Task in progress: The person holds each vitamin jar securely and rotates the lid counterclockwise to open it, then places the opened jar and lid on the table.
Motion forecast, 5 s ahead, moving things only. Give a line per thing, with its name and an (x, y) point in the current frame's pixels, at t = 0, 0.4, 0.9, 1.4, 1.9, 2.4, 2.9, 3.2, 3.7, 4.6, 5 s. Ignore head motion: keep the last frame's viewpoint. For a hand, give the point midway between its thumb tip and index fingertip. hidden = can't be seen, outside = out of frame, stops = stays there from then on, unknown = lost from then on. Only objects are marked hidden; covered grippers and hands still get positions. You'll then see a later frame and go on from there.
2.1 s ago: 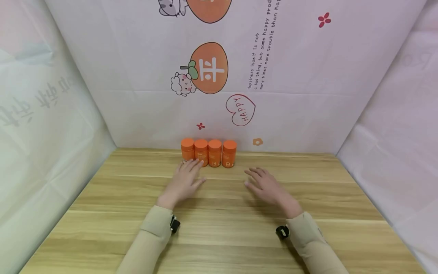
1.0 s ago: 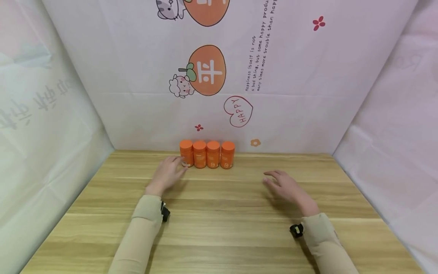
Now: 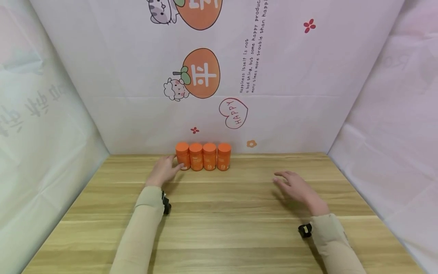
orange vitamin jar with lid: (183, 156) (183, 156) (183, 156) (183, 156) (182, 157) (181, 158) (181, 159) (185, 159) (191, 161) (203, 166) (207, 169)
left hand: (184, 159) (186, 158) (187, 159) (187, 158) (187, 158) (185, 160) (185, 160) (188, 162) (194, 165) (206, 170) (210, 172)
right hand: (279, 176) (283, 176) (285, 177) (285, 177) (284, 177) (279, 176) (272, 176) (268, 175) (262, 175) (251, 175) (246, 174)

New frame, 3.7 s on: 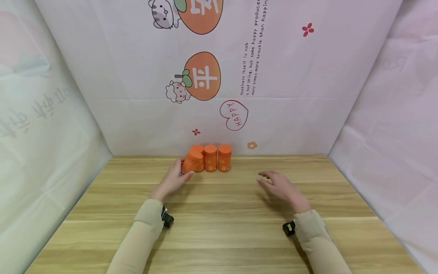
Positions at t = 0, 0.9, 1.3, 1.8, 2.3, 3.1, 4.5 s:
orange vitamin jar with lid: (192, 161) (203, 166) (208, 169) (213, 171) (218, 173) (222, 175) (223, 177)
left hand: (195, 165) (206, 171) (210, 173) (215, 174) (220, 176) (224, 178) (225, 179)
right hand: (262, 176) (251, 176) (246, 174) (243, 172) (240, 170) (235, 167) (231, 172)

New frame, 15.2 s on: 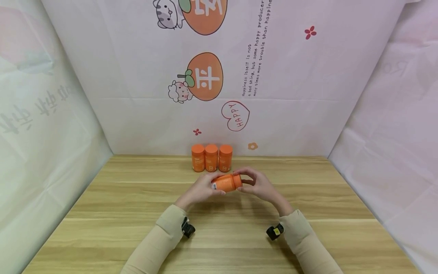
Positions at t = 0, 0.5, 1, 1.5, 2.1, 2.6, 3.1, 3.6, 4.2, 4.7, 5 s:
right hand: (240, 182) (239, 175) (239, 173) (240, 175) (240, 175) (239, 176) (240, 178) (240, 178) (239, 172) (238, 175) (239, 176)

